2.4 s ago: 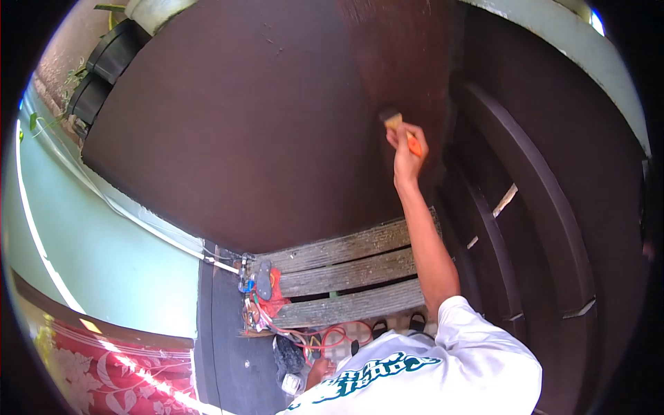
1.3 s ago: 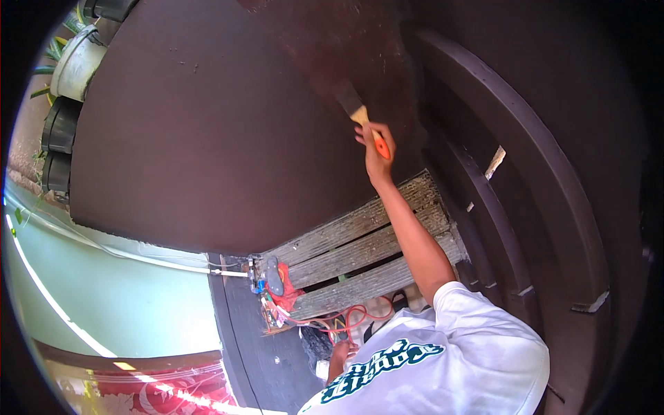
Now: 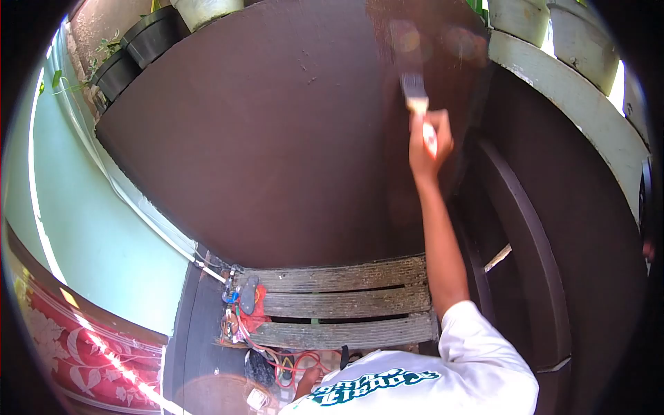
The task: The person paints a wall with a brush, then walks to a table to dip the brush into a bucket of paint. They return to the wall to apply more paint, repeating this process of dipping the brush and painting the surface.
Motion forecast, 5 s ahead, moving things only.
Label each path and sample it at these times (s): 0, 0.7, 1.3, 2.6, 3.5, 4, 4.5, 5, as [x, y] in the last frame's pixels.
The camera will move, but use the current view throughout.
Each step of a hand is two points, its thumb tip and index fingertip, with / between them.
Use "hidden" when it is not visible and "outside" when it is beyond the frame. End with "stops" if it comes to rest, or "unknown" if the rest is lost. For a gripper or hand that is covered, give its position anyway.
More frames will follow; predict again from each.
paintbrush with orange handle: [420, 112] [415, 60] [413, 243] [348, 355] outside outside outside hidden
left hand: [321, 371]/[324, 372] [319, 374]/[322, 375] [314, 377]/[317, 378] outside outside outside outside outside
right hand: [418, 116]/[424, 125] [412, 53]/[417, 61] [408, 235]/[409, 243] [346, 351]/[347, 352] outside outside outside unknown

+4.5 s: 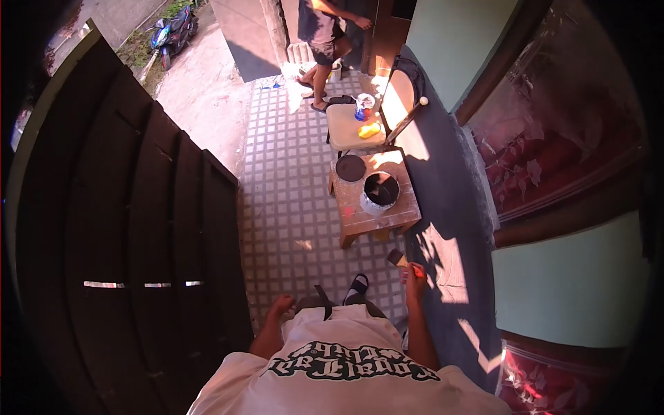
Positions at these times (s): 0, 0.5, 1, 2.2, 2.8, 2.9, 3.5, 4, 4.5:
paintbrush with orange handle: [406, 265] [412, 205] [391, 184] [387, 186] [387, 192] [391, 192] [403, 185] [401, 183] [387, 187]
left hand: [295, 300]/[296, 304] [309, 294]/[310, 296] [311, 293]/[313, 295] [331, 318]/[332, 319] [325, 304]/[325, 306] [323, 303]/[323, 305] [327, 303]/[328, 304] [331, 311]/[332, 312] [319, 322]/[320, 323]
right hand: [410, 264]/[409, 263] [413, 201]/[413, 202] [392, 183]/[395, 183] [383, 185]/[384, 189] [389, 189]/[388, 191] [397, 190]/[395, 193] [407, 180]/[409, 181] [401, 176]/[402, 177] [387, 182]/[385, 181]

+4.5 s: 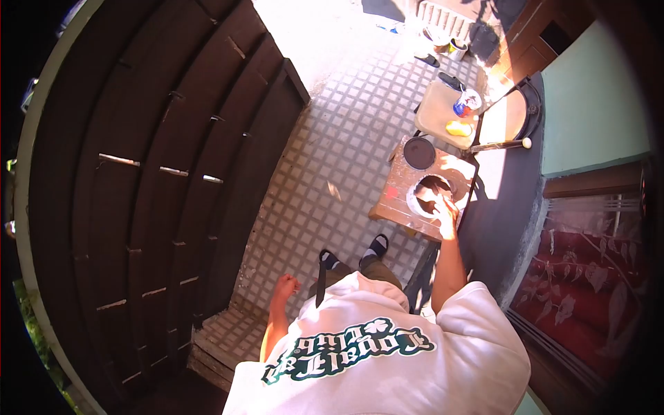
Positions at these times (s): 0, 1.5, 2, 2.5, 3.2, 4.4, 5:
paintbrush with orange handle: [438, 202] [150, 308] [153, 358] [147, 407] hidden outside outside
left hand: [296, 281]/[296, 282] [282, 343]/[285, 341] [269, 345]/[270, 342] [271, 355]/[271, 352] [255, 380]/[256, 378] stops
right hand: [441, 198]/[440, 194] [150, 301]/[149, 304] [147, 353]/[149, 354] [144, 405]/[145, 406] unknown

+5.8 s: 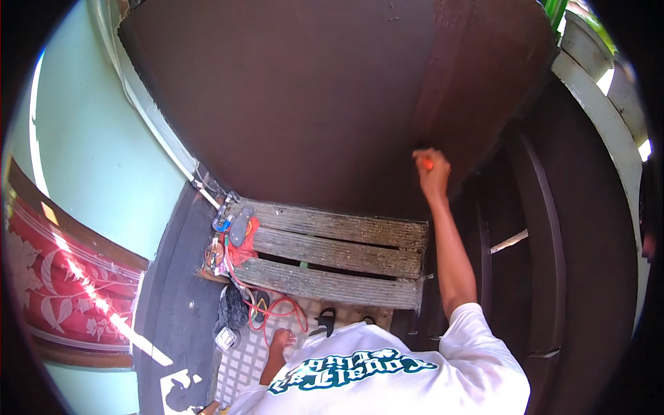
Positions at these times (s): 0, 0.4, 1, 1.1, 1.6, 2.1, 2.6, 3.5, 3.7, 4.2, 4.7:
paintbrush with orange handle: [424, 158] [426, 138] [433, 131] [428, 144] [417, 169] [403, 196] [433, 150] [465, 28] [435, 87] outside [420, 97]
right hand: [423, 156]/[421, 154] [425, 143]/[428, 144] [431, 135]/[433, 135] [424, 148]/[428, 148] [414, 169]/[415, 167] [402, 193]/[403, 193] [431, 152]/[434, 152] [462, 41]/[458, 32] [438, 101]/[434, 96] [457, 10]/outside [429, 97]/[414, 87]

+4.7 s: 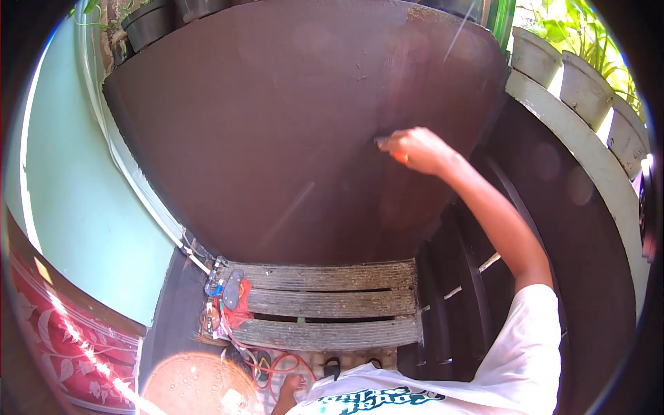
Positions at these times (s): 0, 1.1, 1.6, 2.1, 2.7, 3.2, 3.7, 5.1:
paintbrush with orange handle: [392, 149] [418, 26] [400, 100] [404, 140] [433, 88] [392, 193] [386, 176] [402, 180]
left hand: [303, 376]/[305, 378] [302, 386]/[305, 386] [324, 391]/[327, 392] [315, 387]/[317, 388] [311, 394]/[312, 395] [306, 389]/[307, 389] [311, 392]/[313, 393] [310, 399]/[311, 399]
right hand: [400, 148]/[386, 141] [424, 47]/[408, 31] [408, 105]/[396, 101] [412, 152]/[399, 144] [434, 97]/[423, 84] [399, 195]/[390, 191] [390, 184]/[383, 175] [402, 190]/[395, 183]

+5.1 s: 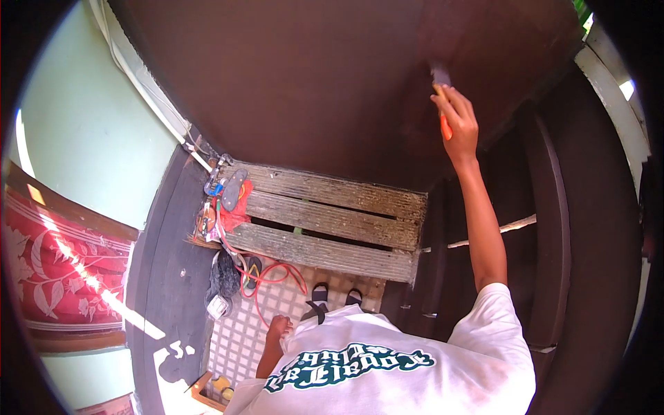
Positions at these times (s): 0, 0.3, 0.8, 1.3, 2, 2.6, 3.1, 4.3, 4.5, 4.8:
paintbrush with orange handle: [442, 100] [402, 146] [431, 114] [402, 153] [411, 160] [474, 62] [480, 73] outside outside outside
left hand: [289, 319]/[290, 320] [286, 314]/[288, 314] [289, 327]/[290, 327] [282, 318]/[284, 320] [281, 315]/[283, 316] [292, 307]/[293, 307] [289, 311]/[290, 313] [296, 309]/[298, 310] [294, 306]/[296, 308] [293, 304]/[296, 306]
right hand: [439, 111]/[433, 100] [406, 153]/[399, 145] [428, 128]/[423, 116] [407, 158]/[400, 150] [415, 167]/[408, 158] [473, 75]/[467, 62] [484, 78]/[477, 67] [473, 1]/outside outside outside

